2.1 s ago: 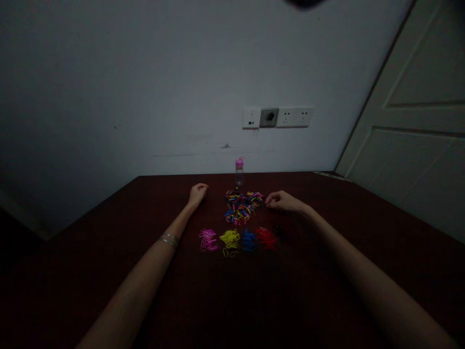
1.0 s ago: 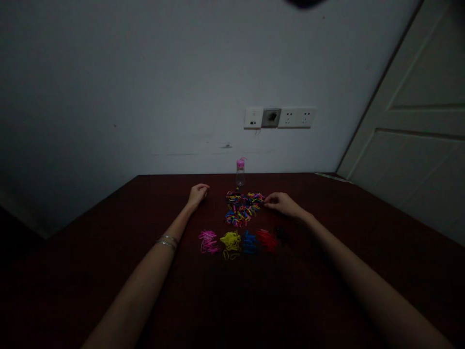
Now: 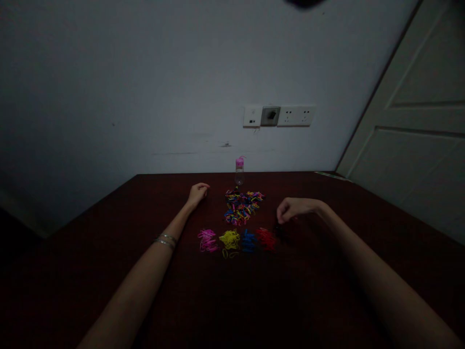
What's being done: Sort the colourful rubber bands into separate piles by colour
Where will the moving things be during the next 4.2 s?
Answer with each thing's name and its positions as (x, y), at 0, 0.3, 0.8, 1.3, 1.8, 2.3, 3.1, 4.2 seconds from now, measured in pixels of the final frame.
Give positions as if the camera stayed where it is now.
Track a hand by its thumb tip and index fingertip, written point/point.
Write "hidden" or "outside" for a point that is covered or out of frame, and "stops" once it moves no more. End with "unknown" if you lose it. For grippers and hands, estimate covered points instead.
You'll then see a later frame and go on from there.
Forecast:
left hand: (207, 189)/(209, 188) (207, 190)/(210, 188) (210, 191)/(213, 190) (226, 206)/(231, 204) (225, 206)/(227, 207) (223, 214)/(226, 216) (219, 187)/(219, 190) (212, 187)/(214, 188)
right hand: (283, 222)/(280, 224) (276, 210)/(274, 213) (271, 197)/(273, 204) (273, 197)/(274, 204) (272, 198)/(274, 205) (273, 199)/(273, 204) (273, 201)/(272, 205) (256, 216)/(258, 215)

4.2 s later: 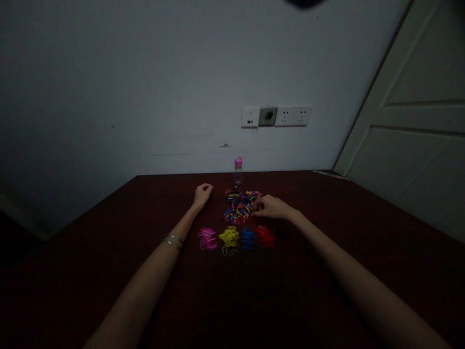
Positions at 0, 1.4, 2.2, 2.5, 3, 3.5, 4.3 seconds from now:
yellow rubber band: (251, 212) (235, 231) hidden hidden hidden hidden hidden
left hand: (211, 187)/(213, 188) (212, 188)/(214, 188) (222, 198)/(222, 199) (222, 218)/(224, 217) (225, 218)/(225, 218) (227, 218)/(228, 217) (225, 214)/(227, 217)
right hand: (255, 215)/(257, 214) (242, 231)/(238, 232) (272, 195)/(269, 198) (269, 196)/(266, 199) stops

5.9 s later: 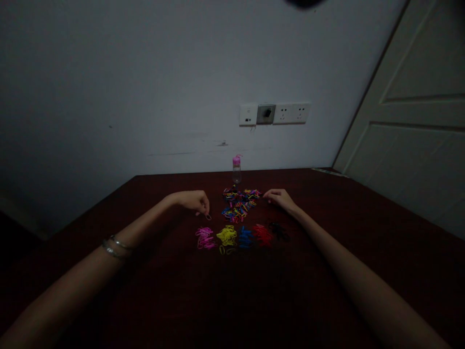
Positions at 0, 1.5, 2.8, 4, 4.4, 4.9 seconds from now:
left hand: (206, 215)/(208, 218) (205, 185)/(206, 190) (203, 186)/(206, 190) (213, 187)/(213, 189) (241, 207)/(244, 205) (243, 204)/(242, 208)
right hand: (266, 196)/(264, 199) (262, 199)/(261, 201) (250, 217)/(249, 218) (249, 202)/(251, 202) stops

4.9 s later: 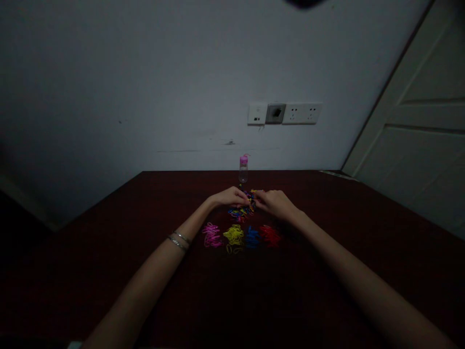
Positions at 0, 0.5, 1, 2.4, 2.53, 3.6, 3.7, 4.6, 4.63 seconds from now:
pink rubber band: (253, 199) (238, 212) (216, 235) hidden hidden hidden hidden hidden hidden
left hand: (249, 204)/(248, 208) (239, 198)/(241, 198) (234, 193)/(234, 194) (230, 210)/(232, 210) (229, 209)/(231, 210) (228, 210)/(227, 210) stops
right hand: (256, 201)/(258, 200) (241, 212)/(240, 212) (222, 234)/(220, 232) (278, 192)/(277, 194) stops

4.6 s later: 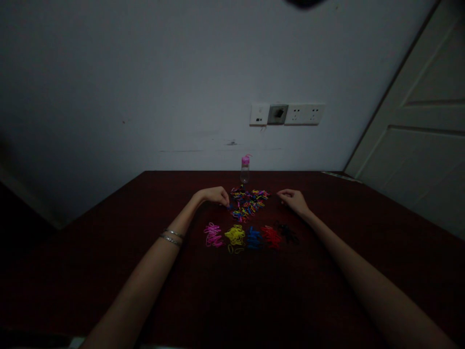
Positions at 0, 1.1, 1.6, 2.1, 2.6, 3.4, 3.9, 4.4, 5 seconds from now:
blue rubber band: (230, 207) (252, 229) hidden hidden hidden hidden hidden hidden hidden
blue rubber band: hidden hidden hidden hidden hidden (266, 200) (258, 200) (258, 208) (254, 221)
left hand: (227, 207)/(227, 208) (253, 220)/(250, 220) (225, 187)/(222, 193) (226, 189)/(223, 194) (226, 189)/(223, 195) (229, 190)/(227, 194) (255, 205)/(258, 202) (245, 200)/(246, 197) (230, 206)/(231, 206)
right hand: (278, 194)/(277, 196) (278, 196)/(276, 197) (269, 205)/(268, 206) (264, 207)/(263, 208) (269, 208)/(268, 210) (267, 202)/(267, 204) (259, 200)/(259, 202) (261, 209)/(259, 212) (259, 220)/(255, 221)

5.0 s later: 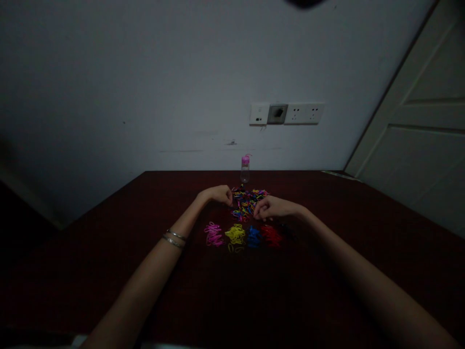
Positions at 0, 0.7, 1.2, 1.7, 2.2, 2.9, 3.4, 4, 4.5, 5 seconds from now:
yellow rubber band: hidden (236, 209) (234, 209) (237, 227) hidden hidden hidden hidden hidden hidden
red rubber band: hidden hidden hidden hidden hidden (250, 218) (258, 211) (272, 230) hidden hidden
left hand: (231, 206)/(231, 206) (235, 213)/(233, 212) (233, 211)/(231, 209) (237, 232)/(234, 229) (231, 196)/(227, 201) (223, 190)/(221, 196) (222, 193)/(220, 199) (223, 196)/(221, 199) (230, 216)/(232, 216) (230, 217)/(233, 218)
right hand: (259, 219)/(256, 220) (277, 198)/(275, 200) (277, 199)/(275, 200) (276, 200)/(274, 202) (260, 211)/(257, 211) (254, 217)/(252, 219) (264, 213)/(261, 216) (276, 229)/(274, 230) (272, 216)/(273, 220) (271, 218)/(273, 222)

